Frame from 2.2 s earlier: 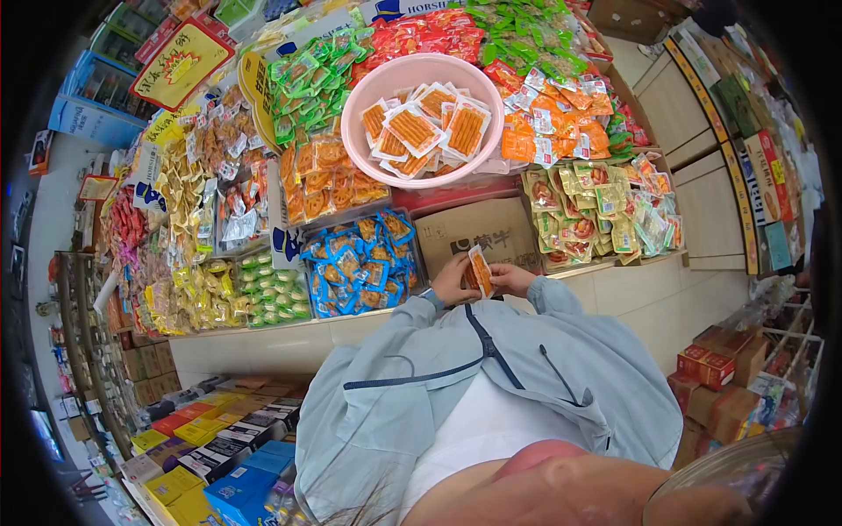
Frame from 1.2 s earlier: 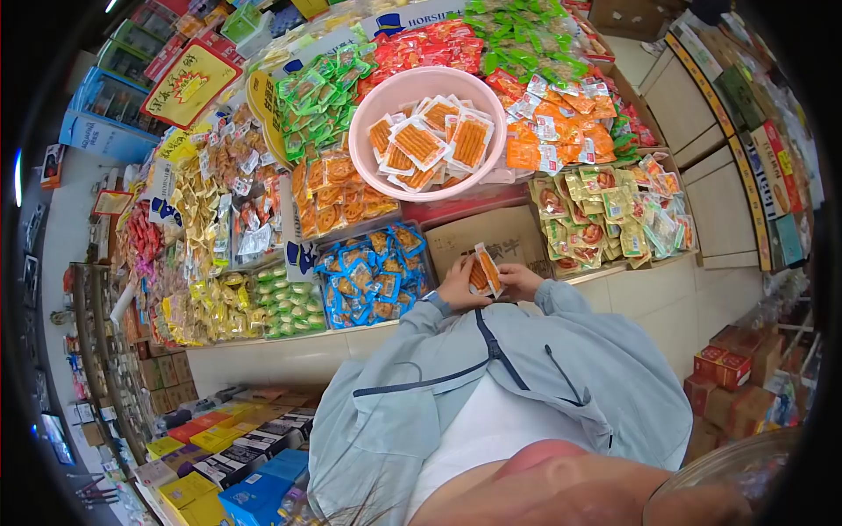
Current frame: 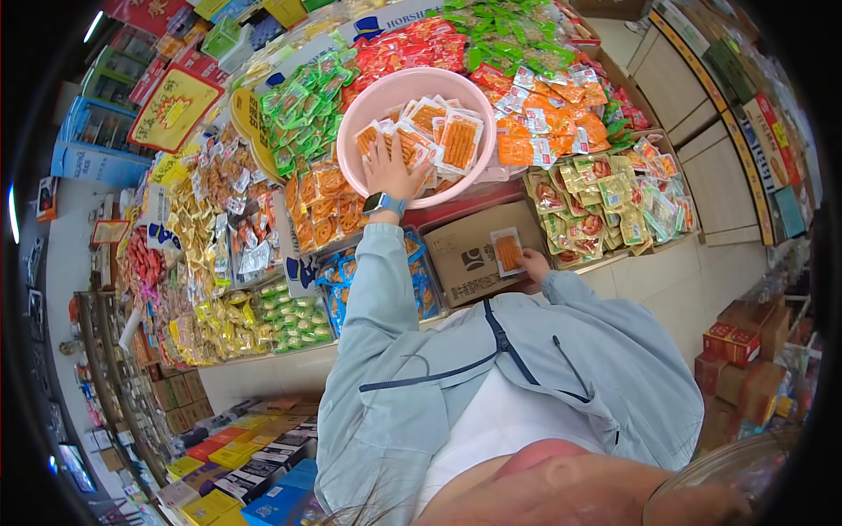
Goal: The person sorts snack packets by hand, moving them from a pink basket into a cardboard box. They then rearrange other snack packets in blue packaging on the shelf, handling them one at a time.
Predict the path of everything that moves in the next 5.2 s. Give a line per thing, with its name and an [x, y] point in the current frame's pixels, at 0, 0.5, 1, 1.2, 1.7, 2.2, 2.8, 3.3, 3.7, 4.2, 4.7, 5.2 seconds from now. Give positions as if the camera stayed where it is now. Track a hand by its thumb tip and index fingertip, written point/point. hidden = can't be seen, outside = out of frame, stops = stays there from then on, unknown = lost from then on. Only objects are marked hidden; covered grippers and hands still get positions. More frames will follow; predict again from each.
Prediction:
white-edged orange stick snack packet: [410, 145] [394, 151] stops
white-edged orange stick snack packet: [508, 251] [508, 252] [478, 230] [434, 141] stops
blue snack packet: hidden hidden hidden hidden hidden [400, 240] [452, 291] [438, 288] [449, 293] stops
blue snack packet: hidden hidden hidden hidden hidden hidden hidden hidden [465, 262] [434, 261] [439, 263] [445, 266]
blue snack packet: hidden hidden hidden hidden hidden hidden hidden hidden hidden hidden [444, 248] [466, 236]
left hand: [429, 167]/[394, 132] [420, 180]/[376, 149] [375, 349]/[362, 361] [352, 343]/[358, 347] [321, 338]/[334, 323] [328, 341]/[344, 334] [327, 343]/[339, 331] unknown
right hand: [515, 260]/[514, 254] [504, 262]/[520, 243] [471, 245]/[478, 204] [431, 157]/[434, 122] [420, 237]/[404, 226] [403, 250]/[404, 237] [454, 298]/[449, 282] [423, 311]/[419, 296] [458, 269]/[460, 253] [429, 269]/[419, 250] [430, 262]/[433, 246] [451, 247]/[453, 226]

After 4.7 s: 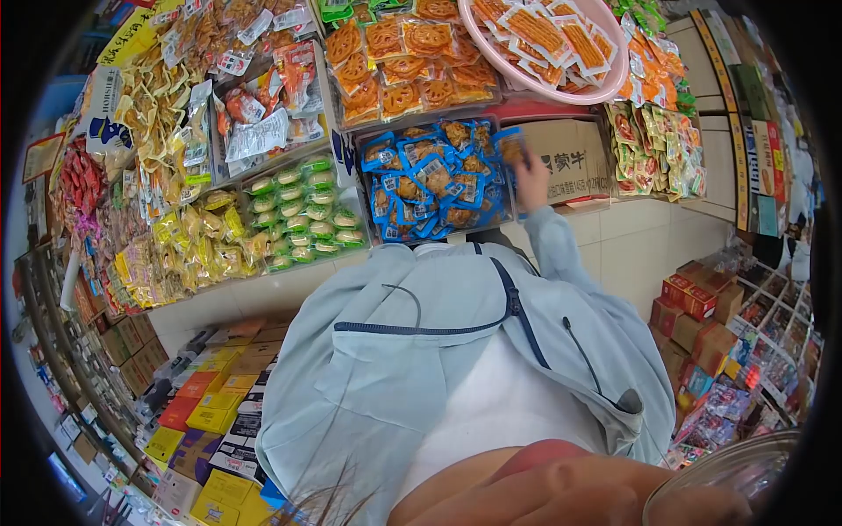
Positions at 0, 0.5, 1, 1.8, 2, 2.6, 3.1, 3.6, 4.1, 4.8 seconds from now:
blue snack packet: [510, 147] [521, 140] [517, 129] [523, 140] stops
blue snack packet: hidden hidden [433, 175] [445, 172] [503, 134] [541, 185] [539, 183] [538, 187] stops
blue snack packet: hidden hidden hidden hidden hidden hidden [447, 210] [474, 209] [562, 161] [549, 161]
right hand: [516, 160]/[521, 143] [520, 149]/[527, 128] [499, 150]/[505, 124] [457, 192]/[448, 176] [510, 159]/[510, 140] [546, 195]/[549, 186] [547, 195]/[553, 182] [529, 207]/[526, 185] [567, 171]/[566, 168] [541, 194]/[545, 173]

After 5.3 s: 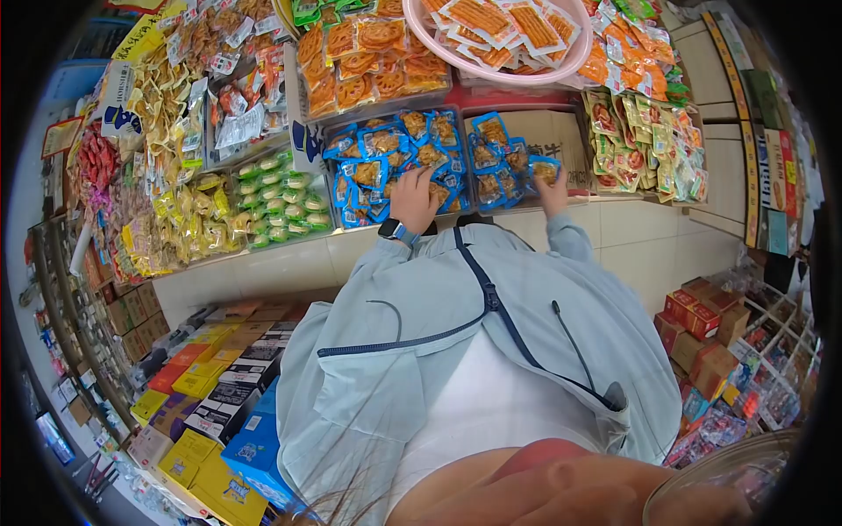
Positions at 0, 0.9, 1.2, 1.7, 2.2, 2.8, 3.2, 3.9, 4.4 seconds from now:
blue snack packet: [543, 171] [527, 185] stops
blue snack packet: [433, 192] [454, 190] [556, 163] [542, 171] [543, 177] [543, 177] [543, 177] [543, 177] hidden
blue snack packet: hidden hidden [417, 195] [399, 192] [444, 175] [559, 169] [554, 166] [556, 183] hidden
blue snack packet: hidden hidden hidden [367, 175] [367, 175] [367, 175] [370, 176] [456, 196] [554, 153]
left hand: [437, 195]/[431, 169] [452, 203]/[450, 177] [420, 204]/[417, 176] [403, 203]/[409, 185] [442, 185]/[439, 160] [399, 209]/[396, 186] [384, 189]/[361, 164] [451, 211]/[466, 194] [370, 202]/[344, 183]
right hand: [532, 176]/[557, 159] [459, 205]/[455, 174] [552, 168]/[567, 154] [540, 179]/[553, 162] [447, 197]/[445, 156] [555, 185]/[565, 166] [534, 183]/[537, 163] [453, 177]/[446, 163] [551, 140]/[563, 134]

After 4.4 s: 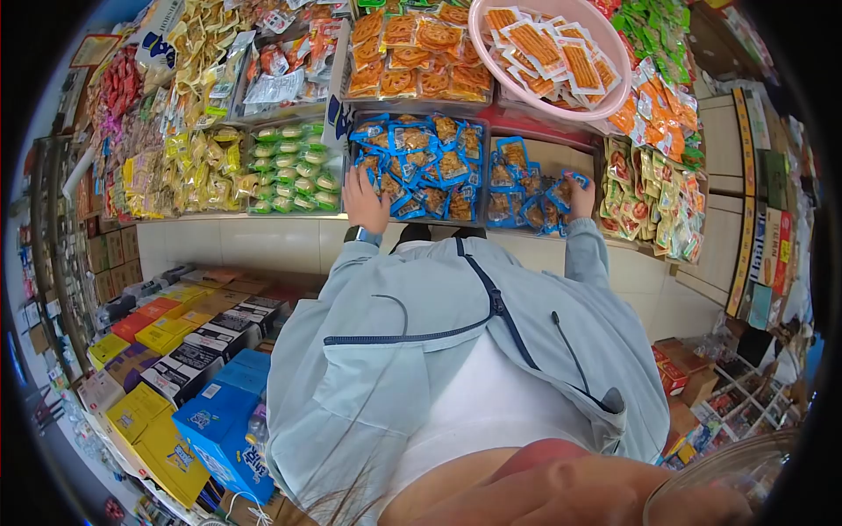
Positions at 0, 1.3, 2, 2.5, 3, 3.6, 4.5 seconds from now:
blue snack packet: [368, 171] [575, 198] hidden hidden hidden hidden hidden
blue snack packet: hidden [370, 168] [560, 188] [556, 190] hidden hidden hidden
blue snack packet: hidden hidden [373, 165] [484, 186] [554, 174] [543, 159] [543, 159]
left hand: [385, 193]/[365, 168] [380, 188]/[360, 166] [377, 175]/[357, 176] [475, 218]/[475, 194] [403, 196]/[386, 172] [475, 209]/[484, 186] [388, 200]/[366, 179]
right hand: [567, 175]/[579, 173] [574, 197]/[585, 190] [556, 206]/[563, 186] [471, 198]/[476, 177] [544, 184]/[566, 162] [477, 189]/[471, 180] [530, 178]/[539, 158]

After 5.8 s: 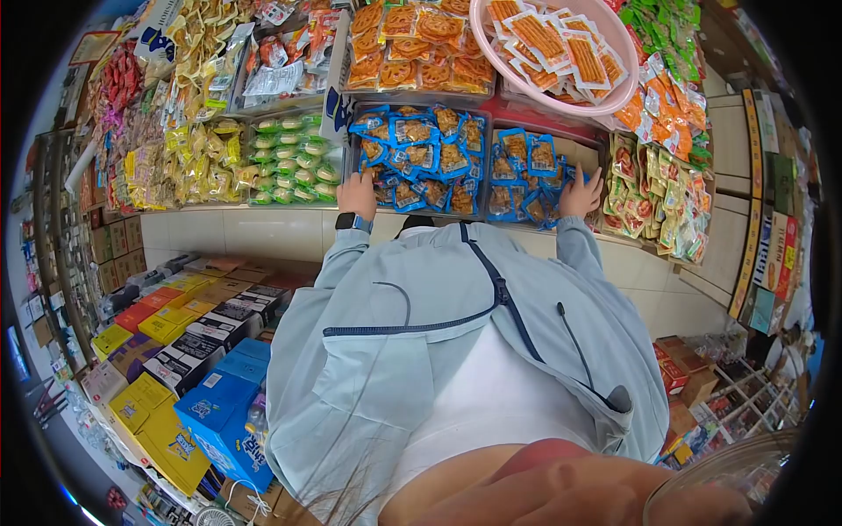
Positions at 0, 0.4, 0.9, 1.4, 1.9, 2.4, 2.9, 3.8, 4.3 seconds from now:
blue snack packet: [368, 178] [431, 181] [583, 170] [576, 164] stops
blue snack packet: hidden hidden hidden [375, 183] [465, 184] [575, 196] [577, 201] hidden hidden
blue snack packet: hidden hidden hidden hidden hidden [401, 188] [427, 195] [564, 194] hidden
left hand: [370, 186]/[367, 174] [417, 196]/[416, 191] [410, 191]/[405, 176] [386, 199]/[370, 181] [468, 190]/[454, 183] [409, 197]/[389, 178] [422, 210]/[413, 187] [444, 207]/[439, 190] [441, 204]/[427, 192]
right hand: [571, 183]/[578, 165] [480, 190]/[477, 170] [580, 175]/[603, 169] [562, 180]/[579, 161] [461, 204]/[465, 180] [568, 216]/[588, 195] [493, 209]/[495, 184] [559, 212]/[573, 188] [557, 210]/[572, 180]

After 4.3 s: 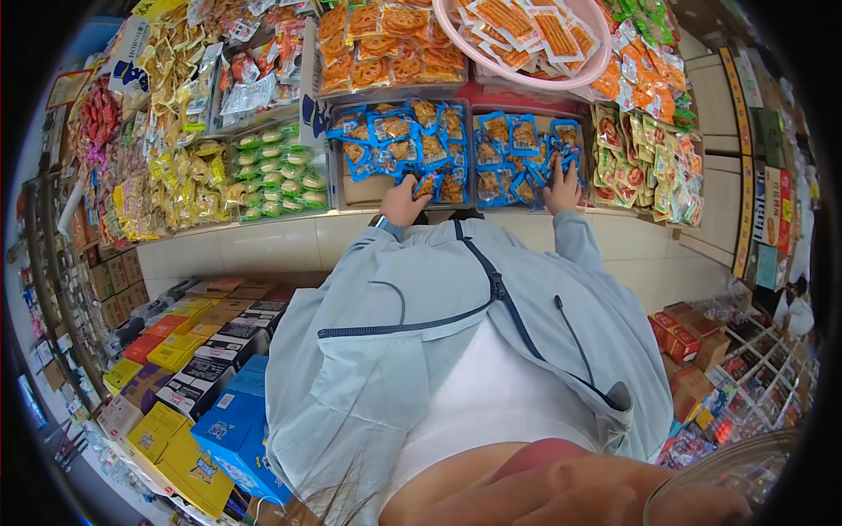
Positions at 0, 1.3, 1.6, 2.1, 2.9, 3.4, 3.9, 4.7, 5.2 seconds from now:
blue snack packet: [425, 187] [548, 165] hidden hidden hidden hidden hidden hidden hidden
blue snack packet: hidden [451, 188] [450, 185] [466, 189] [509, 170] [510, 168] [509, 168] hidden hidden
blue snack packet: hidden hidden hidden hidden [407, 182] [386, 185] [459, 170] [505, 131] [500, 128]
blue snack packet: hidden hidden hidden hidden hidden hidden hidden [386, 166] [450, 186]
left hand: [429, 197]/[413, 187] [419, 197]/[415, 184] [422, 197]/[416, 192] [416, 197]/[412, 193] [425, 209]/[424, 192] [402, 202]/[385, 194] [468, 175]/[462, 163] [385, 155]/[382, 161] [449, 188]/[447, 193]
right hand: [547, 189]/[558, 157] [529, 183]/[542, 163] [460, 195]/[453, 169] [469, 198]/[475, 178] [501, 188]/[497, 168] [504, 194]/[498, 178] [463, 189]/[466, 166] [503, 165]/[505, 139] [454, 201]/[442, 172]

